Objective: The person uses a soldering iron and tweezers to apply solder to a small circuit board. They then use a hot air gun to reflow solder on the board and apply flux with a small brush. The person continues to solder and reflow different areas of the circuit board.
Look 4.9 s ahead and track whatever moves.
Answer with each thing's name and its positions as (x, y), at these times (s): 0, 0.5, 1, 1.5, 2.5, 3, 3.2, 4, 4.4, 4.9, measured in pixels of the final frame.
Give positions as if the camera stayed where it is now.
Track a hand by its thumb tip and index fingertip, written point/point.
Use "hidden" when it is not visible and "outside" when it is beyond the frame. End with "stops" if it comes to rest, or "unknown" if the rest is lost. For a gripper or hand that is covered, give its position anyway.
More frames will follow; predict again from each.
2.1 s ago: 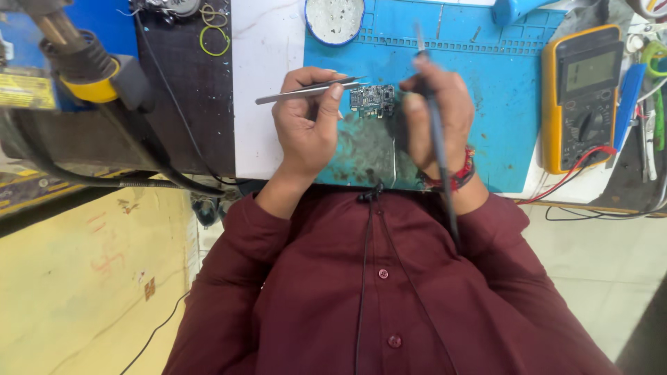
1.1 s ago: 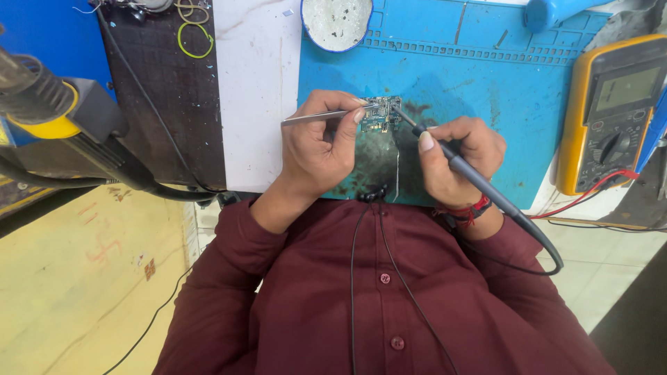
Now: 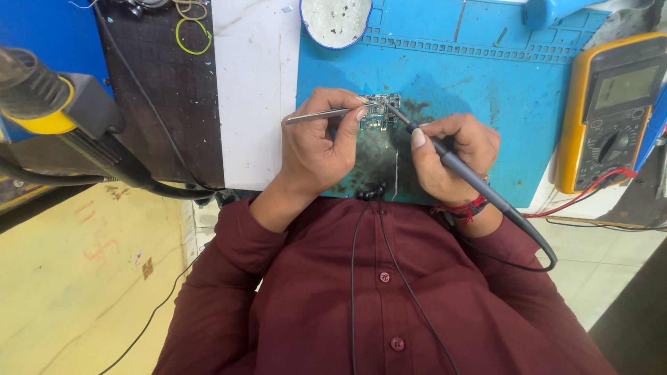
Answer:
metal tweezers: (330, 114) (332, 113) (332, 113) (330, 106) (185, 168) (261, 204) (289, 204) (459, 154) (415, 98) (521, 204)
small circuit board: (378, 110) (378, 110) (378, 110) (378, 110) (378, 110) (378, 110) (378, 110) (378, 110) (377, 88) (376, 104)
left hand: (359, 105)/(354, 103) (360, 105)/(354, 102) (360, 104)/(354, 102) (360, 98)/(356, 96) (197, 165)/(187, 145) (279, 196)/(269, 185) (310, 196)/(301, 186) (414, 171)/(412, 120) (368, 108)/(363, 79) (253, 157)/(220, 149)
right hand: (418, 129)/(428, 131) (418, 128)/(429, 132) (418, 128)/(429, 132) (426, 118)/(438, 119) unknown

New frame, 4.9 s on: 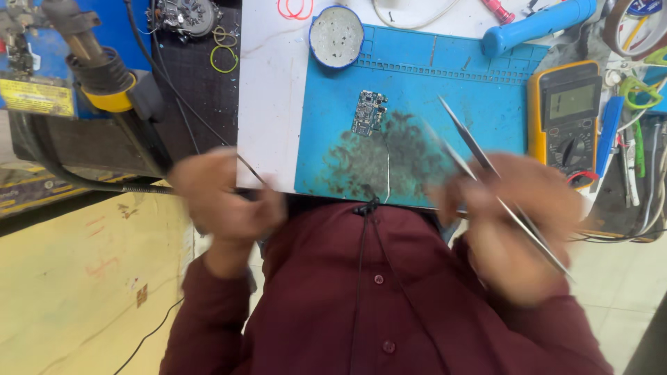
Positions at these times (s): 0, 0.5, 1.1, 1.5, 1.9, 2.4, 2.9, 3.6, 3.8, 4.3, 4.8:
metal tweezers: (496, 191) (504, 356) (564, 366) (330, 150) (372, 120) (414, 126) (403, 122) (428, 157) stops
black and yellow hot air gun: (113, 98) (106, 95) (17, 88) (366, 117) (404, 93) (271, 64) (326, 74) (329, 64) stops
left hand: (261, 171)/(233, 160) (166, 148)/(139, 140) (105, 145)/(66, 126) (314, 177)/(291, 147) (358, 209)/(337, 169) (197, 115)/(209, 94) (290, 4)/(284, 21) (319, 34)/(313, 63) (322, 37)/(313, 59) (323, 38)/(315, 60) (324, 40)/(317, 65)
right hand: (484, 210)/(469, 196) (542, 354)/(518, 361) (504, 365)/(501, 357) (338, 173)/(315, 158) (352, 123)/(347, 99) (385, 121)/(392, 105) (376, 145)/(387, 107) (408, 147)/(413, 135) (407, 149)/(417, 142) stops

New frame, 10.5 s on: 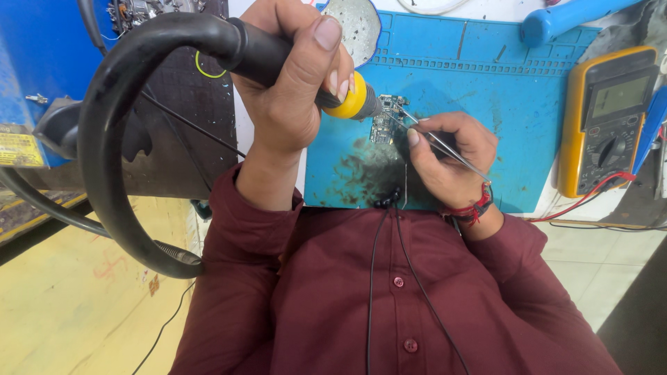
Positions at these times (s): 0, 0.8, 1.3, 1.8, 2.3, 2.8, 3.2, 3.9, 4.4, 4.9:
metal tweezers: (443, 145) (443, 145) (444, 145) (444, 145) (444, 145) (447, 128) (449, 111) (446, 104) stops
small circuit board: (387, 119) (387, 119) (387, 119) (387, 119) (387, 119) (387, 119) (387, 119) (387, 119) (387, 119) (378, 101)
black and yellow hot air gun: (348, 96) (348, 96) (349, 95) (349, 96) (349, 96) (341, 91) (158, 183) (86, 142) stops
left hand: (327, 26)/(317, 53) (326, 26)/(318, 49) (326, 26)/(319, 56) (327, 26)/(320, 52) (325, 26)/(319, 52) (301, 22)/(299, 47) (28, 288)/(104, 209) (76, 161)/(120, 134) (374, 142)/(340, 110) (365, 111)/(363, 79)
right hand: (414, 131)/(425, 126) (416, 130)/(426, 125) (416, 130)/(426, 125) (415, 131)/(424, 127) (416, 130)/(426, 126) (423, 114)/(434, 109) (425, 98)/(435, 92) (423, 92)/(431, 86) (442, 90)/(438, 71) (437, 90)/(438, 75)

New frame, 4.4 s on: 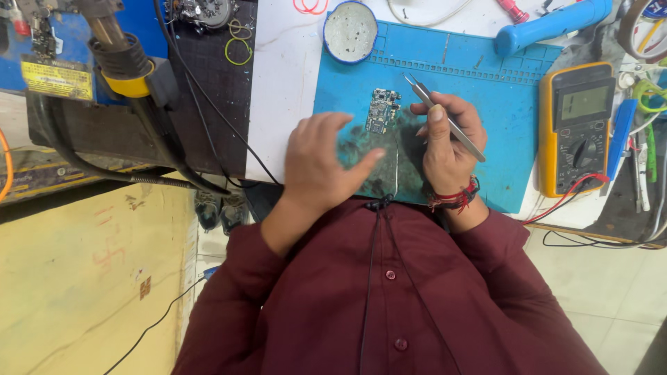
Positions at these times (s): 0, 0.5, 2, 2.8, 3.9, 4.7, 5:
grey soldering iron: hidden hidden hidden (458, 113) (454, 162) stops
metal tweezers: (445, 119) (442, 121) (222, 243) (346, 96) (333, 127) (333, 134) (334, 134)
small circuit board: (382, 110) (376, 105) (368, 114) (378, 112) (374, 126) stops
left hand: (373, 154)/(344, 123) (367, 128)/(366, 97) (257, 217)/(243, 205) (372, 98)/(366, 91) (358, 123)/(354, 119) (359, 130)/(354, 126) (360, 130)/(355, 125)

